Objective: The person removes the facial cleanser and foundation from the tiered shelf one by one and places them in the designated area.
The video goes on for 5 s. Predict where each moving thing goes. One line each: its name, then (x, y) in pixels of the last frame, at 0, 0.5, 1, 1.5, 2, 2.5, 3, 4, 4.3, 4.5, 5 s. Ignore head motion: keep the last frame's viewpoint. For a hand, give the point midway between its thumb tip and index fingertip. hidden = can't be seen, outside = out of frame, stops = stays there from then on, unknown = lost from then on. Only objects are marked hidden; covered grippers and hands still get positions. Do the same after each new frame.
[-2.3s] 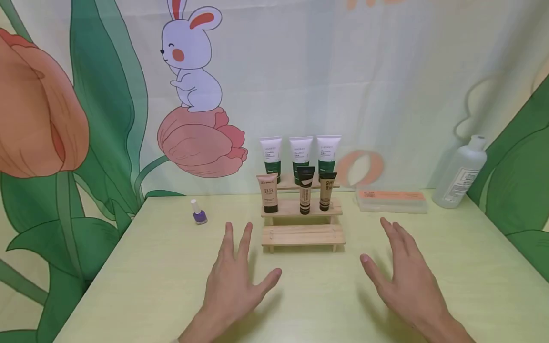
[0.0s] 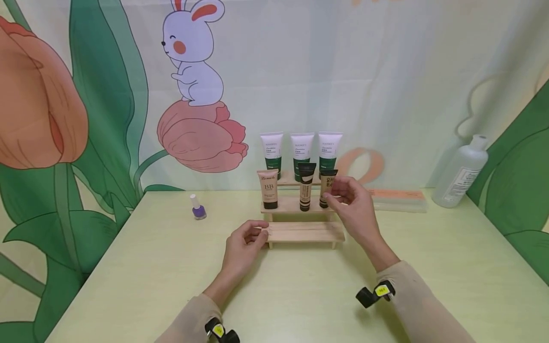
tan foundation tube with black cap: (327, 188) (330, 186) (338, 181) (373, 181) (427, 194) (455, 213) (457, 223) (450, 232) stops
right hand: (323, 187) (325, 187) (334, 181) (365, 182) (414, 193) (439, 209) (441, 218) (439, 226) stops

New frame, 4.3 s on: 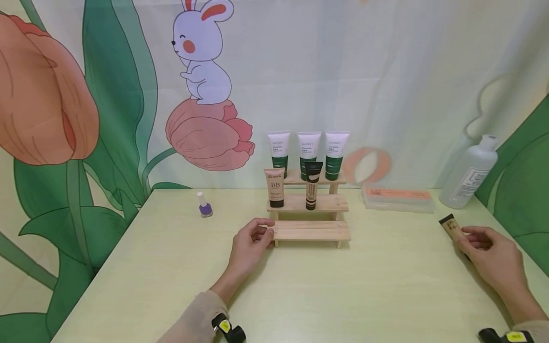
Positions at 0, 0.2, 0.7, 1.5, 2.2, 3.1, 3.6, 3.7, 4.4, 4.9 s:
black and beige foundation tube: (312, 186) (312, 186) (312, 186) (312, 186) (312, 186) (312, 186) (312, 185) (312, 185) (312, 184) (322, 178)
right hand: (446, 228) (446, 227) (447, 227) (445, 209) (389, 185) (326, 179) (312, 180) (311, 181) (308, 183) (316, 177)

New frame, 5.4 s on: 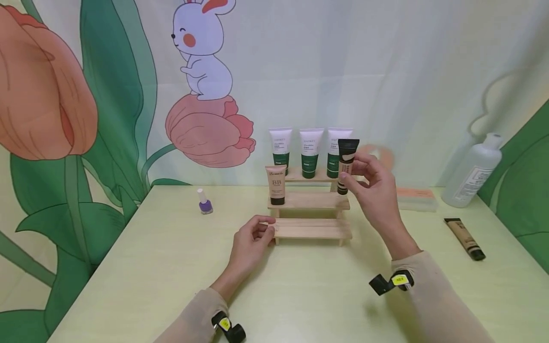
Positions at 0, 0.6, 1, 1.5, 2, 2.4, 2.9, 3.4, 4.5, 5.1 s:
black and beige foundation tube: (346, 167) (393, 170) (419, 182) (431, 206) (436, 220) (434, 226) (431, 230) (430, 236) (430, 239) (429, 240)
right hand: (339, 166) (382, 170) (405, 182) (418, 202) (423, 214) (423, 218) (418, 220) (415, 224) (418, 223) (424, 213)

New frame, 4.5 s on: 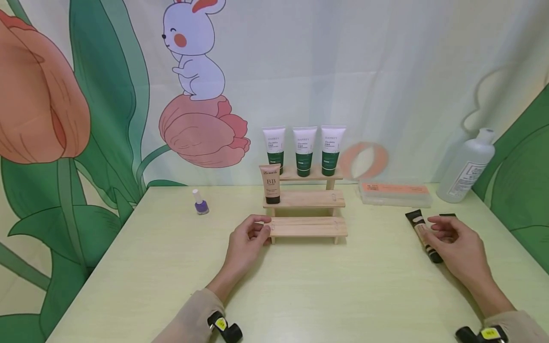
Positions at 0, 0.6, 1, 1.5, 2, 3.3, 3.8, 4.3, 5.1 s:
right hand: (413, 219) (419, 210) (409, 204) (379, 192) (342, 182) (290, 179) (278, 179) (273, 180) (278, 177)

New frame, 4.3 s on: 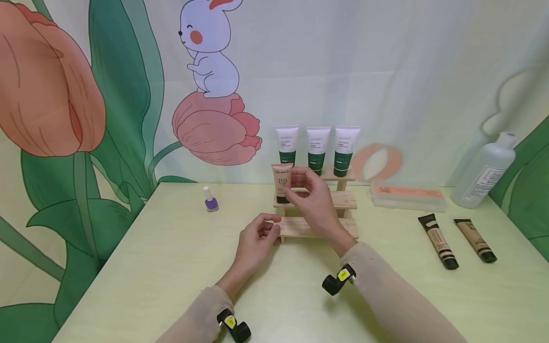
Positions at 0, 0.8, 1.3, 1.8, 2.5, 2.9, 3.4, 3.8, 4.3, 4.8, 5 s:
pink BB cream tube: (282, 183) (287, 180) (309, 176) (349, 178) (396, 192) (402, 206) (398, 224) (396, 229) (396, 231) (394, 236) (395, 237)
right hand: (284, 180) (289, 177) (310, 174) (346, 176) (389, 188) (394, 200) (389, 213) (386, 215) (386, 218) (388, 220) (389, 221)

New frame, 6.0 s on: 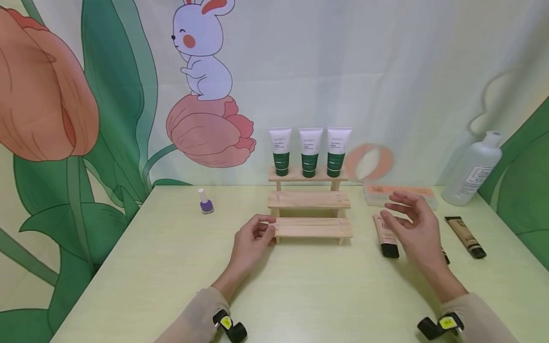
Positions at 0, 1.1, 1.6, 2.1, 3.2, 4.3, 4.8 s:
white and green facial cleanser tube: (337, 152) (337, 152) (337, 152) (336, 152) (366, 146) (428, 136) (455, 141)
right hand: (379, 200) (342, 149) (335, 151) (334, 151) (362, 145) (419, 138) (444, 143)

